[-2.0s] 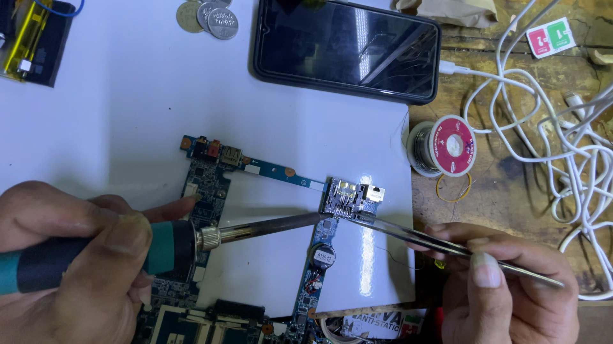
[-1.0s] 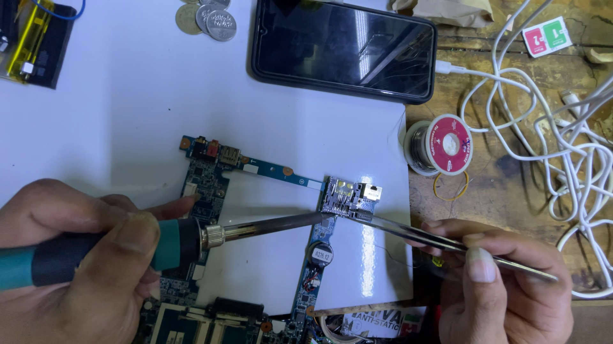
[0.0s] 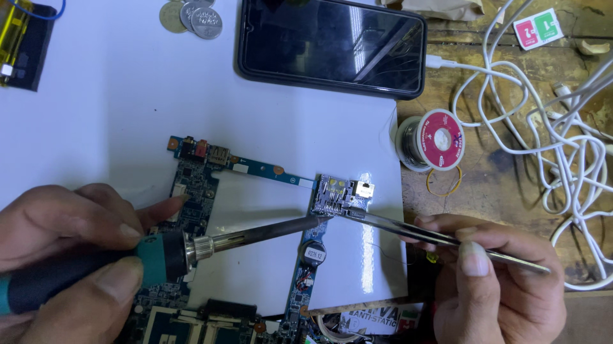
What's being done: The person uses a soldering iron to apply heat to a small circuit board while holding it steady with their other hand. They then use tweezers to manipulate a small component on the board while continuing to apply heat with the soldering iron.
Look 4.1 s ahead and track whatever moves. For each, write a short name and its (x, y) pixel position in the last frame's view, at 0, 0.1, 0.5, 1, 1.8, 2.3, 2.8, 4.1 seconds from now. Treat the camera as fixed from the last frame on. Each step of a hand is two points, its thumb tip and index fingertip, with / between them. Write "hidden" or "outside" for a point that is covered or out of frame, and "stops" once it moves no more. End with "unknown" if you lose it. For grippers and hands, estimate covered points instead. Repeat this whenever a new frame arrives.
teal and black soldering iron: (153, 260) (157, 260) (172, 256) (172, 258) (169, 254) (166, 254) stops
left hand: (129, 257)/(121, 227) (134, 259)/(129, 230) (152, 248)/(144, 231) (153, 251)/(144, 234) (149, 252)/(141, 237) (149, 254)/(140, 231) (146, 259)/(139, 241) (148, 258)/(138, 239)

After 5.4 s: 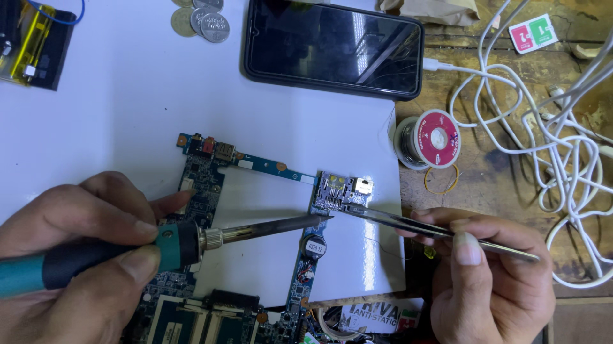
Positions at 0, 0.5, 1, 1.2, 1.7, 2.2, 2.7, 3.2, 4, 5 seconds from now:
teal and black soldering iron: (169, 247) (173, 244) (173, 241) (174, 241) (159, 238) (142, 244) (156, 234) (149, 253) (169, 247) (166, 245)
metal tweezers: (438, 232) (438, 231) (437, 231) (436, 230) (435, 226) (436, 236) (422, 228) (425, 226) (430, 225) (431, 226)
left hand: (150, 254)/(146, 234) (152, 251)/(151, 230) (152, 248)/(150, 231) (153, 246)/(152, 230) (123, 239)/(131, 231) (90, 220)/(102, 229) (129, 233)/(119, 226) (128, 214)/(109, 243) (151, 224)/(133, 243) (146, 217)/(130, 242)
right hand: (470, 239)/(472, 231) (470, 240)/(471, 231) (470, 240)/(471, 229) (471, 238)/(471, 227) (462, 234)/(462, 224) (464, 243)/(461, 227) (458, 236)/(452, 220) (451, 229)/(441, 217) (454, 231)/(449, 222) (451, 231)/(445, 219)

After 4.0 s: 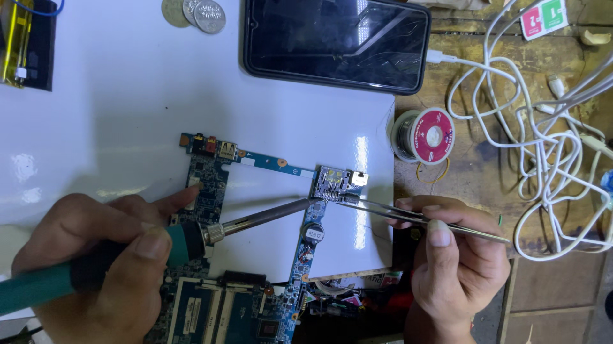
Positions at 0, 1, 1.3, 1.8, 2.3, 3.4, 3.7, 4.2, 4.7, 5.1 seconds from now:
right hand: (443, 227)/(440, 217) (440, 226)/(436, 214) (441, 226)/(437, 214) (440, 226)/(438, 214) (440, 224)/(437, 212) (439, 223)/(435, 210) (439, 224)/(434, 210) stops

